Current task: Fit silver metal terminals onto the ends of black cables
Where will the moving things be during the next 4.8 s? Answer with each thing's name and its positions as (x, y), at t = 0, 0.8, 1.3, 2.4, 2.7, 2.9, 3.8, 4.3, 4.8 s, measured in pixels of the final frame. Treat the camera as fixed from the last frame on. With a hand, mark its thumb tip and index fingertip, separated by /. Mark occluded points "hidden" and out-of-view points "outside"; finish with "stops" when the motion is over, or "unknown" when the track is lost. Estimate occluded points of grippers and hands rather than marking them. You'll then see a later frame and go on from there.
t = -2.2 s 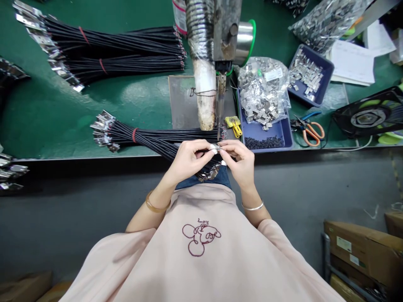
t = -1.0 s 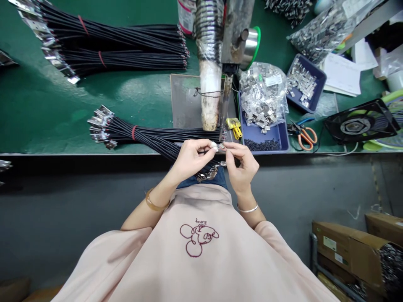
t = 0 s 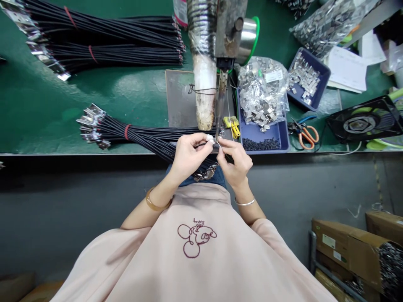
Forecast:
black cable: (199, 144) (200, 147) (200, 144) (201, 146) (199, 147) (200, 146) (200, 147) (197, 154) (200, 156)
small silver connector plug: (217, 141) (218, 145) (217, 141) (218, 143) (217, 144) (217, 143) (220, 145) (218, 148) (220, 149)
left hand: (213, 143)/(214, 147) (214, 147)/(216, 149) (213, 143)/(214, 147) (213, 145)/(214, 148) (213, 147)/(214, 150) (212, 146)/(215, 148) (212, 148)/(213, 146) (211, 151)/(207, 162) (211, 156)/(214, 156)
right hand: (221, 150)/(217, 152) (222, 147)/(220, 150) (220, 146)/(218, 150) (221, 147)/(220, 151) (220, 148)/(219, 152) (219, 147)/(217, 152) (222, 152)/(220, 155) (225, 149)/(227, 150) (233, 145)/(232, 148)

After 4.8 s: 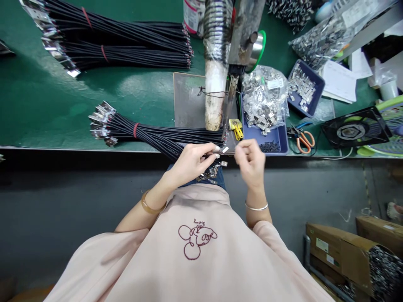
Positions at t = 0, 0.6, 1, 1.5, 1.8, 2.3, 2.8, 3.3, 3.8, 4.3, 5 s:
black cable: (205, 155) (205, 151) (206, 152) (206, 152) (207, 153) (206, 153) (206, 150) (206, 147) (207, 147) (207, 146) (206, 163)
silver metal terminal shell: hidden (251, 131) (228, 147) (224, 147) (223, 145) (225, 148) (224, 146) (223, 144) (223, 145) (223, 145) (226, 165)
thin solder wire: hidden hidden (233, 112) (232, 112) (232, 116) (233, 118) (233, 116) (231, 119) (233, 119) (232, 122) (264, 140)
left hand: (217, 155)/(219, 155) (217, 150)/(214, 159) (217, 151)/(216, 153) (217, 152)/(216, 154) (218, 153)/(215, 156) (219, 151)/(217, 157) (219, 148)/(219, 152) (219, 146)/(219, 150) (219, 146)/(218, 151) (220, 146)/(218, 151) (215, 163)/(216, 168)
right hand: (238, 146)/(237, 149) (250, 131)/(250, 134) (231, 147)/(229, 150) (227, 145)/(223, 153) (222, 147)/(224, 158) (234, 149)/(231, 146) (227, 149)/(227, 152) (226, 145)/(227, 149) (226, 147)/(225, 151) (225, 146)/(226, 150) (273, 156)/(273, 155)

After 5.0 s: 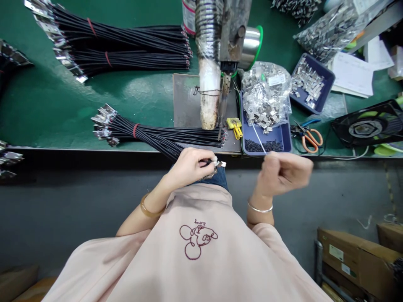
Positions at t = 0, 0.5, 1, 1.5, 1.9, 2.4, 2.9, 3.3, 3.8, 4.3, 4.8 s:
black cable: hidden (205, 144) (204, 143) (204, 151) (202, 152) (200, 155) (201, 158) (201, 153) (200, 148) (201, 147) (203, 146)
small silver connector plug: hidden (265, 132) (261, 132) (227, 148) (218, 148) (218, 152) (222, 162) (215, 148) (214, 147) (217, 144) (219, 145)
left hand: (212, 163)/(213, 168) (203, 142)/(204, 145) (206, 144)/(207, 144) (214, 151)/(216, 150) (216, 149)/(212, 160) (216, 156)/(214, 163) (214, 162)/(218, 160) (214, 150)/(216, 154) (216, 151)/(214, 150) stops
right hand: (268, 155)/(268, 154) (268, 135)/(267, 137) (261, 134)/(260, 136) (232, 148)/(234, 152) (222, 149)/(220, 151) (219, 153)/(218, 156) (260, 136)/(260, 138) (264, 140)/(262, 141) (271, 140)/(268, 143) (258, 136)/(259, 140) (224, 153)/(223, 152)

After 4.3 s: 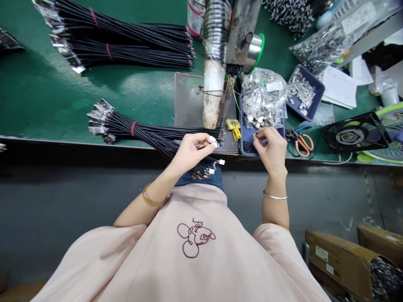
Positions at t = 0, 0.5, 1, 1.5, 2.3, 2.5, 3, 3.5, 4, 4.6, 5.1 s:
black cable: (202, 145) (204, 145) (203, 142) (203, 141) (204, 143) (204, 141) (204, 145) (205, 143) (205, 145) (201, 154) (200, 152)
small silver connector plug: (218, 143) (220, 145) (219, 141) (219, 141) (220, 142) (220, 139) (221, 143) (220, 140) (220, 144) (221, 153) (217, 149)
left hand: (219, 146)/(216, 148) (218, 149)/(215, 150) (218, 143)/(214, 148) (217, 141)/(216, 147) (218, 144)/(219, 149) (217, 142)/(219, 147) (218, 146)/(220, 151) (216, 144)/(218, 148) (217, 146)/(216, 151) (214, 154)/(212, 162) (213, 151)/(207, 164)
right hand: (256, 138)/(256, 142) (225, 152)/(223, 151) (224, 149)/(222, 150) (222, 148)/(220, 150) (223, 146)/(222, 149) (223, 144)/(221, 147) (225, 147)/(225, 151) (222, 143)/(221, 148) (222, 147)/(221, 151) (224, 150)/(228, 153) (217, 151)/(217, 153)

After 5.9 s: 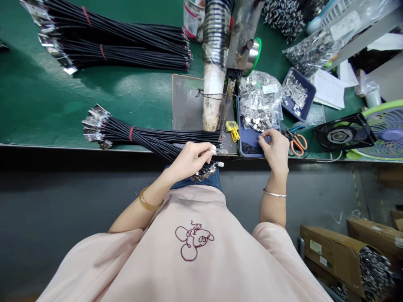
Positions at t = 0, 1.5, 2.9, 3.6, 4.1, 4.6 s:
black cable: (203, 154) (202, 153) (204, 146) (206, 162) hidden hidden
silver metal terminal shell: (260, 136) (225, 149) (220, 144) (223, 161) hidden hidden
small silver connector plug: hidden hidden hidden hidden (257, 129) (254, 137)
thin solder wire: hidden hidden (231, 119) (244, 144) hidden hidden
left hand: (215, 152)/(211, 163) (215, 153)/(212, 160) (217, 143)/(214, 149) (216, 161)/(216, 166) (200, 137)/(203, 140) (203, 143)/(206, 144)
right hand: (257, 135)/(261, 139) (227, 146)/(225, 146) (222, 144)/(224, 148) (250, 153)/(250, 153) (259, 132)/(259, 134) (257, 140)/(258, 143)

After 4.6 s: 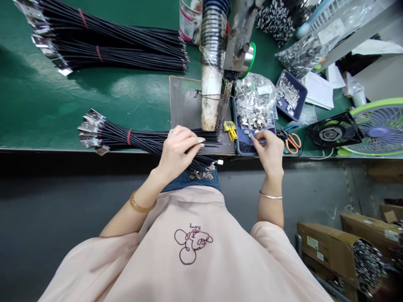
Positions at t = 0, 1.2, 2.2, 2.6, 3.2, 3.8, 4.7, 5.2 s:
black cable: (205, 145) (200, 152) (201, 154) (201, 150) (202, 145) stops
small silver connector plug: (251, 136) (215, 149) (216, 152) (218, 149) (218, 143) stops
left hand: (202, 142)/(205, 144) (213, 150)/(206, 159) (214, 156)/(211, 161) (213, 152)/(211, 156) (215, 145)/(213, 150) (215, 144)/(212, 150) (215, 144)/(216, 148) (214, 147)/(216, 150)
right hand: (254, 139)/(254, 142) (217, 151)/(215, 152) (216, 154)/(216, 154) (224, 156)/(223, 155) (222, 151)/(220, 153) (221, 151)/(217, 154) (221, 146)/(220, 149) (222, 147)/(223, 152)

